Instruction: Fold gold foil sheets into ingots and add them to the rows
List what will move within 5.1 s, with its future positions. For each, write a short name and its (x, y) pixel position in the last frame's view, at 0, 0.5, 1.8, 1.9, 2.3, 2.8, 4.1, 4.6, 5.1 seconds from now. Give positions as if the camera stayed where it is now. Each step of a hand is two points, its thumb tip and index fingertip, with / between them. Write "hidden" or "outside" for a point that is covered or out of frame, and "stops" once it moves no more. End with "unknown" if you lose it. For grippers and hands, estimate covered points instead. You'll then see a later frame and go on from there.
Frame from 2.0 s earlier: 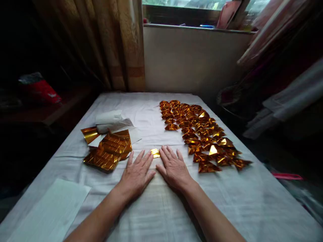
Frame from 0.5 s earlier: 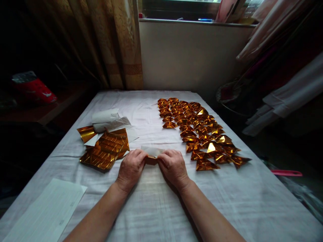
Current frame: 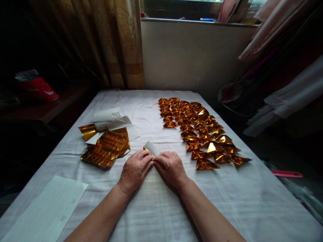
left hand: (153, 161)/(154, 158) (149, 159)/(152, 157) (153, 162)/(152, 159) (152, 162)/(151, 159) (152, 162)/(151, 160) (147, 161)/(153, 155) (148, 163)/(156, 154) (146, 163)/(154, 148) (148, 162)/(156, 150)
right hand: (154, 161)/(154, 161) (162, 157)/(156, 157) (157, 156)/(155, 152) (158, 154)/(155, 152) (165, 151)/(161, 145) (164, 150)/(161, 144) (155, 154)/(153, 148) (157, 156)/(153, 145) (155, 156)/(151, 149)

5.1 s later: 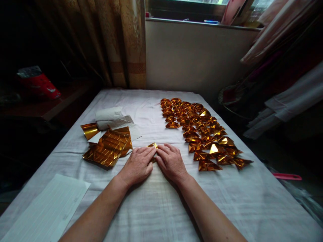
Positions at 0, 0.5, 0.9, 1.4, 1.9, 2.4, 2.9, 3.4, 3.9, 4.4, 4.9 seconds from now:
gold foil sheet: (154, 149) (153, 148) (155, 150) (155, 152) (152, 150) (151, 151) (152, 155) (150, 153) stops
left hand: (150, 162)/(159, 150) (150, 162)/(158, 154) (150, 162)/(158, 151) (149, 160)/(153, 154) (150, 163)/(150, 159) (146, 159)/(148, 157) (145, 160)/(147, 159) (144, 158)/(144, 158) (143, 155)/(144, 150) (144, 156)/(147, 153) (145, 157)/(148, 153)
right hand: (158, 156)/(154, 149) (155, 151)/(154, 144) (161, 161)/(158, 150) (161, 160)/(156, 152) (159, 156)/(154, 150) (152, 161)/(149, 158) (159, 154)/(158, 155) (158, 154)/(156, 155) (157, 150)/(155, 149) (151, 156)/(147, 148) (152, 161)/(151, 148)

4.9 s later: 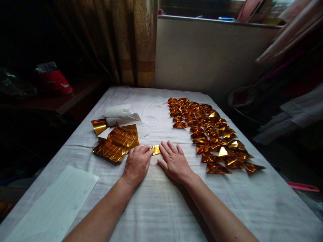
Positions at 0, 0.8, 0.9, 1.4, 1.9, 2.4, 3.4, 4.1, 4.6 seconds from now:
gold foil sheet: (155, 150) (156, 150) (157, 151) (157, 149) (159, 141) (158, 141) (157, 141) stops
left hand: (152, 155)/(155, 151) (151, 161)/(153, 153) (151, 158)/(152, 153) (153, 147)/(151, 149) (153, 140)/(154, 142) (151, 141)/(151, 144) (150, 140)/(150, 143) stops
right hand: (158, 160)/(158, 146) (159, 158)/(159, 147) (160, 158)/(159, 147) (163, 150)/(161, 149) (165, 137)/(162, 142) (164, 136)/(161, 139) (165, 137)/(162, 141) (164, 138)/(161, 140) (163, 139)/(160, 142)

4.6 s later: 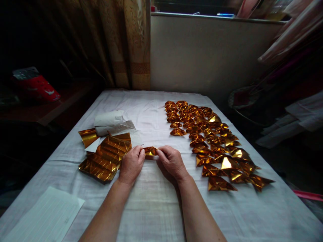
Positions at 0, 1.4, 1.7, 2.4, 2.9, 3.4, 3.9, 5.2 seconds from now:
gold foil sheet: (150, 152) (150, 151) (151, 152) (155, 149) (172, 141) (181, 141) stops
left hand: (142, 150)/(144, 153) (143, 149)/(145, 151) (145, 150)/(147, 152) (146, 151)/(147, 148) (144, 150)/(146, 151) (144, 151)/(146, 151) (144, 151)/(146, 151) (128, 153)/(118, 140)
right hand: (158, 150)/(155, 153) (159, 150)/(154, 150) (158, 150)/(154, 151) (164, 148)/(162, 147) (182, 140)/(180, 140) (190, 140)/(188, 137) (178, 146)/(174, 146) (167, 147)/(164, 147)

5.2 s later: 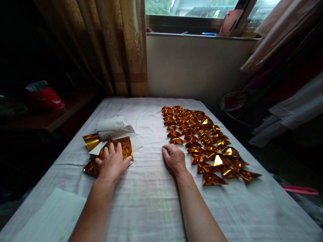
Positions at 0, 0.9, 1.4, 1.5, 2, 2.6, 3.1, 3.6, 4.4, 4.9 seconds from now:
gold foil sheet: (120, 146) (120, 144) (122, 143) (133, 145) (147, 148) (150, 150) (149, 149) (153, 161) (153, 165) (149, 165)
left hand: (128, 155)/(119, 144) (126, 154)/(121, 146) (129, 151)/(130, 153) (136, 152)/(138, 152) (142, 151)/(144, 146) (157, 162)/(154, 149) (156, 164)/(159, 156) (152, 170)/(158, 164) (149, 171)/(149, 161) (138, 163)/(140, 154)
right hand: (164, 149)/(162, 149) (164, 148)/(161, 149) (163, 149)/(160, 146) (160, 150)/(157, 143) (153, 151)/(150, 152) (164, 147)/(165, 142) (168, 156)/(160, 145) (166, 162)/(163, 161) (161, 157)/(161, 155) (161, 159)/(162, 159)

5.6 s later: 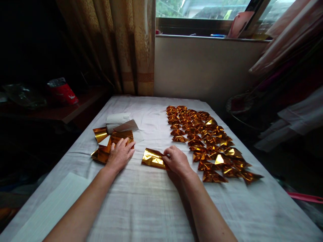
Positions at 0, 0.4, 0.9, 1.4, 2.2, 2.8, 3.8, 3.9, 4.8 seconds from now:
gold foil sheet: (154, 159) (157, 161) (158, 167) (158, 167) (159, 165) (156, 165) (159, 166) (160, 165) (157, 167)
left hand: (132, 150)/(134, 143) (152, 156)/(151, 145) (151, 160)/(150, 162) (151, 159)/(150, 162) (154, 163)/(152, 163) (157, 170)/(152, 164) (152, 170)/(152, 163) (151, 170)/(152, 163) (161, 191)/(161, 174)
right hand: (165, 157)/(164, 157) (165, 158)/(165, 159) (167, 161)/(166, 164) (169, 158)/(168, 165) (168, 158)/(169, 162) (159, 166)/(161, 169) (161, 190)/(160, 172) (164, 189)/(164, 172) (166, 189)/(165, 172)

